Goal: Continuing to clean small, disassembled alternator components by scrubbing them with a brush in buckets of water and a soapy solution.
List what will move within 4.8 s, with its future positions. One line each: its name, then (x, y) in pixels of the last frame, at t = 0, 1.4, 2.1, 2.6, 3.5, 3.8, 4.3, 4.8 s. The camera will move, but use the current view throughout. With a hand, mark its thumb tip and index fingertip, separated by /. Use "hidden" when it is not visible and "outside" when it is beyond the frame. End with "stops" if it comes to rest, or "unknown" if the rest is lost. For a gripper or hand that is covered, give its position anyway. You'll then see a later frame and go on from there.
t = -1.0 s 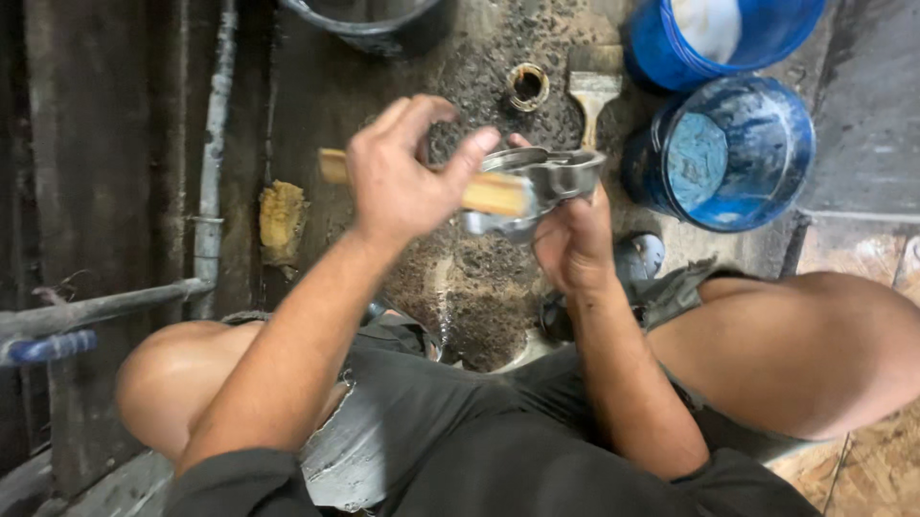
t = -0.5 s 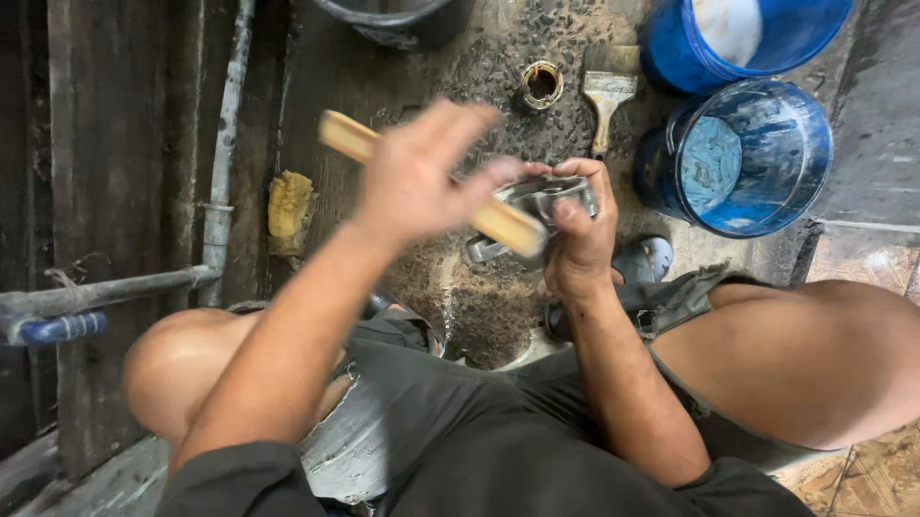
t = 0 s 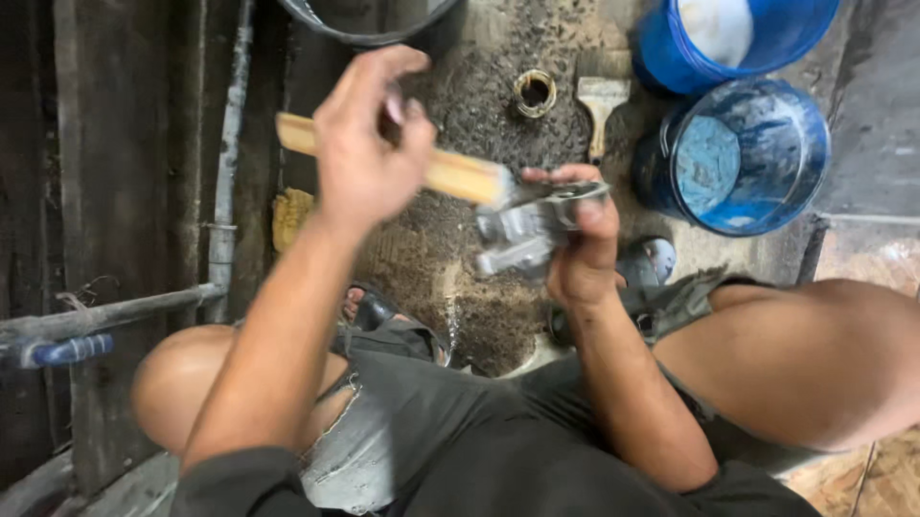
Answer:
wooden-handled scrub brush: (394, 159) (392, 186) (413, 187) (433, 221) stops
silver metal alternator housing: (538, 227) (569, 222) (578, 215) (546, 107) (483, 43) (484, 53) (489, 49) (496, 39)
left hand: (424, 120)/(441, 74) (412, 142)/(415, 106) (430, 146)/(425, 114) (429, 110)/(419, 88) outside outside (381, 19)/(374, 31) outside
right hand: (577, 208)/(557, 181) (625, 227)/(599, 181) (664, 209)/(601, 169) (617, 77)/(555, 60) outside/(519, 22) (510, 22)/(491, 26) (523, 21)/(506, 26) (523, 33)/(488, 24)

